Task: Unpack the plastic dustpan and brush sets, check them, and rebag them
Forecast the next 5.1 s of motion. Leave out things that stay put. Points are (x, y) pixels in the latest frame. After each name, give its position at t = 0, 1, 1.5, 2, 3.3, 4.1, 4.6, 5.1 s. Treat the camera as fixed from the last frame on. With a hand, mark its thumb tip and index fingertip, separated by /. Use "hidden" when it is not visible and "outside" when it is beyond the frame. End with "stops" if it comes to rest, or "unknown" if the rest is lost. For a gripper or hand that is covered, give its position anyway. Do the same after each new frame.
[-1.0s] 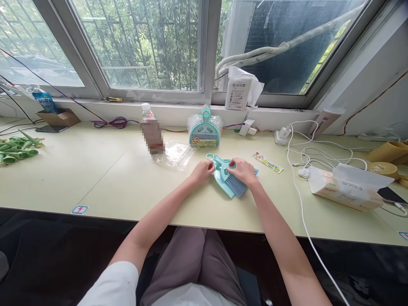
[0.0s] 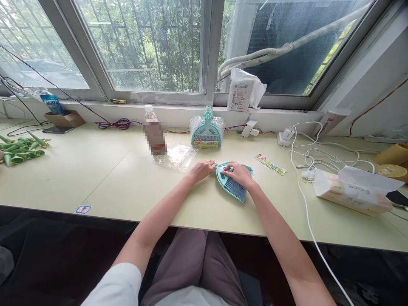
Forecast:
teal plastic dustpan: (231, 182) (228, 165) (216, 159) (217, 158) (218, 154) (211, 164) (212, 164) (214, 161)
teal hand brush with blue bristles: (231, 181) (226, 165) (216, 158) (217, 157) (217, 153) (210, 163) (211, 163) (214, 161)
colorful paper label: (271, 165) (271, 165) (257, 162) (251, 152) (228, 157) (219, 164) (218, 164) (220, 160)
clear plastic bag: (178, 157) (178, 157) (178, 157) (178, 157) (178, 157) (173, 163) (189, 150) (201, 152)
left hand: (210, 168)/(217, 169) (220, 167)/(222, 161) (209, 160)/(208, 153) (211, 159)/(209, 152) (215, 165)/(211, 151) (185, 157)/(185, 158) (197, 154)/(197, 156) (208, 157)/(208, 157)
right hand: (223, 171)/(226, 173) (248, 155)/(248, 152) (246, 160)/(248, 160) (246, 152)/(245, 150) (223, 161)/(224, 158) (221, 166)/(221, 162) stops

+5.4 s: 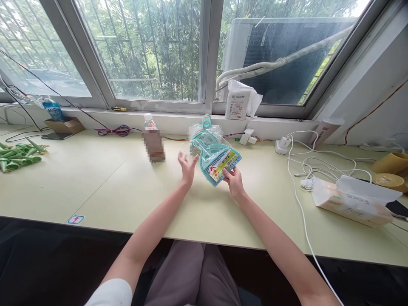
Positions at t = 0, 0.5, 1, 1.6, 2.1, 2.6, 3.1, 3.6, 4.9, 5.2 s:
teal plastic dustpan: (218, 162) (222, 158) (220, 157) (228, 160) (223, 156) (228, 153) (224, 155) (224, 157) (213, 157) (215, 159)
teal hand brush with blue bristles: (217, 161) (222, 156) (220, 155) (227, 159) (222, 155) (227, 152) (223, 153) (224, 155) (212, 155) (215, 157)
colorful paper label: (223, 166) (227, 162) (224, 163) (229, 170) (226, 163) (233, 162) (227, 161) (227, 164) (214, 161) (217, 165)
clear plastic bag: (209, 150) (217, 147) (218, 147) (228, 149) (223, 148) (227, 148) (223, 151) (224, 153) (212, 155) (215, 158)
left hand: (198, 156)/(188, 149) (215, 163)/(216, 158) (214, 168)/(209, 158) (219, 173)/(216, 162) (214, 169)/(211, 160) (221, 171)/(218, 163) (218, 168)/(204, 152) (215, 164)/(214, 157) (203, 164)/(203, 159) (207, 168)/(208, 166)
right hand: (223, 168)/(225, 165) (227, 166)/(229, 162) (227, 166)/(228, 163) (242, 160)/(239, 161) (234, 163)/(233, 159) (235, 164)/(238, 160) (231, 165)/(234, 162) (232, 165)/(235, 161) (234, 166)/(230, 161) (235, 164)/(232, 165)

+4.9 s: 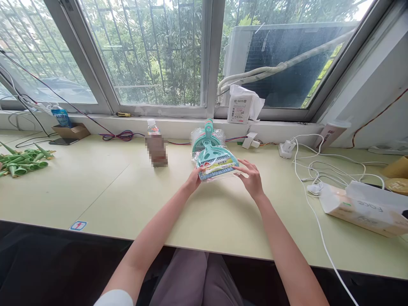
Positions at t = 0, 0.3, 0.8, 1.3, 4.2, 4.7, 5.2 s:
teal plastic dustpan: (216, 162) (219, 164) (225, 169) (231, 168) (272, 162) stops
teal hand brush with blue bristles: (215, 160) (218, 162) (224, 168) (230, 167) (272, 161) stops
colorful paper label: (217, 166) (221, 170) (226, 174) (231, 174) (272, 165) stops
clear plastic bag: (215, 160) (218, 163) (224, 168) (230, 167) (272, 162) stops
left hand: (206, 169)/(206, 164) (210, 173)/(212, 171) (214, 171)/(218, 171) (171, 154)/(166, 140) (204, 171)/(205, 165) (205, 168)/(208, 170) (198, 161)/(192, 156)
right hand: (237, 172)/(233, 166) (239, 169)/(236, 170) (237, 172)/(241, 162) (242, 171)/(248, 163) (249, 156)/(252, 152) (220, 158)/(221, 158) unknown

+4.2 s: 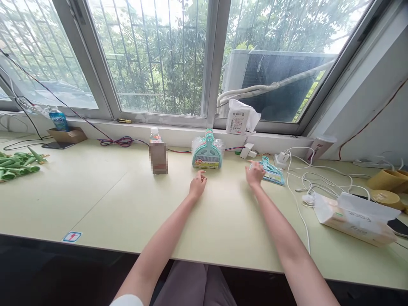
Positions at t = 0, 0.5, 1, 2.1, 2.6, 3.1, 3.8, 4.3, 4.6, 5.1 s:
teal plastic dustpan: (207, 155) (207, 155) hidden (222, 174) (224, 179) (222, 191) (243, 173) stops
teal hand brush with blue bristles: (207, 153) (207, 153) hidden (221, 173) (222, 178) (221, 190) (241, 171) (244, 172) (242, 172) (241, 173)
colorful paper label: (207, 164) (207, 164) hidden (226, 180) (233, 183) (231, 193) (250, 176) (252, 179) (250, 179) (248, 180)
clear plastic bag: (207, 151) (207, 151) hidden (220, 172) (220, 178) (211, 190) (200, 190) stops
stack of bagged dustpan and brush sets: (208, 145) (208, 145) (208, 145) (208, 145) (208, 145) (208, 145) (208, 163) (208, 151) stops
left hand: (205, 179)/(206, 173) (206, 177)/(209, 178) (200, 169)/(193, 164) (209, 172)/(211, 171) (204, 169)/(206, 173) (208, 174)/(207, 175) (220, 189)/(221, 177) (211, 171)/(217, 165) (207, 167)/(214, 162) (207, 178)/(215, 176)
right hand: (248, 166)/(250, 161) (219, 166)/(221, 166) unknown

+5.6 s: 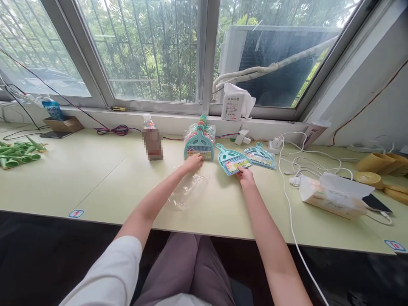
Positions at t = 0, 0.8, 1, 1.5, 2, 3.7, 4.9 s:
left hand: (203, 162)/(204, 160) (201, 153)/(202, 150) (199, 152)/(198, 147) (201, 143)/(197, 138) (202, 155)/(202, 150) (205, 159)/(200, 152) (215, 156)/(218, 155)

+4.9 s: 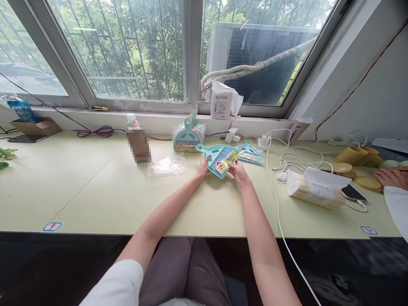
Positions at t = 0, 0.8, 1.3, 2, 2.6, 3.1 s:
teal plastic dustpan: (219, 160) (212, 180) (207, 174) (203, 177) (209, 182) (212, 189)
teal hand brush with blue bristles: (217, 158) hidden hidden (233, 179) (212, 180) (211, 187)
colorful paper label: (227, 162) (253, 170) stops
left hand: (206, 155)/(209, 154) (200, 164)/(204, 166) (196, 163)/(200, 164) (191, 167)/(192, 168) (206, 169)/(206, 165) (209, 173)/(205, 174)

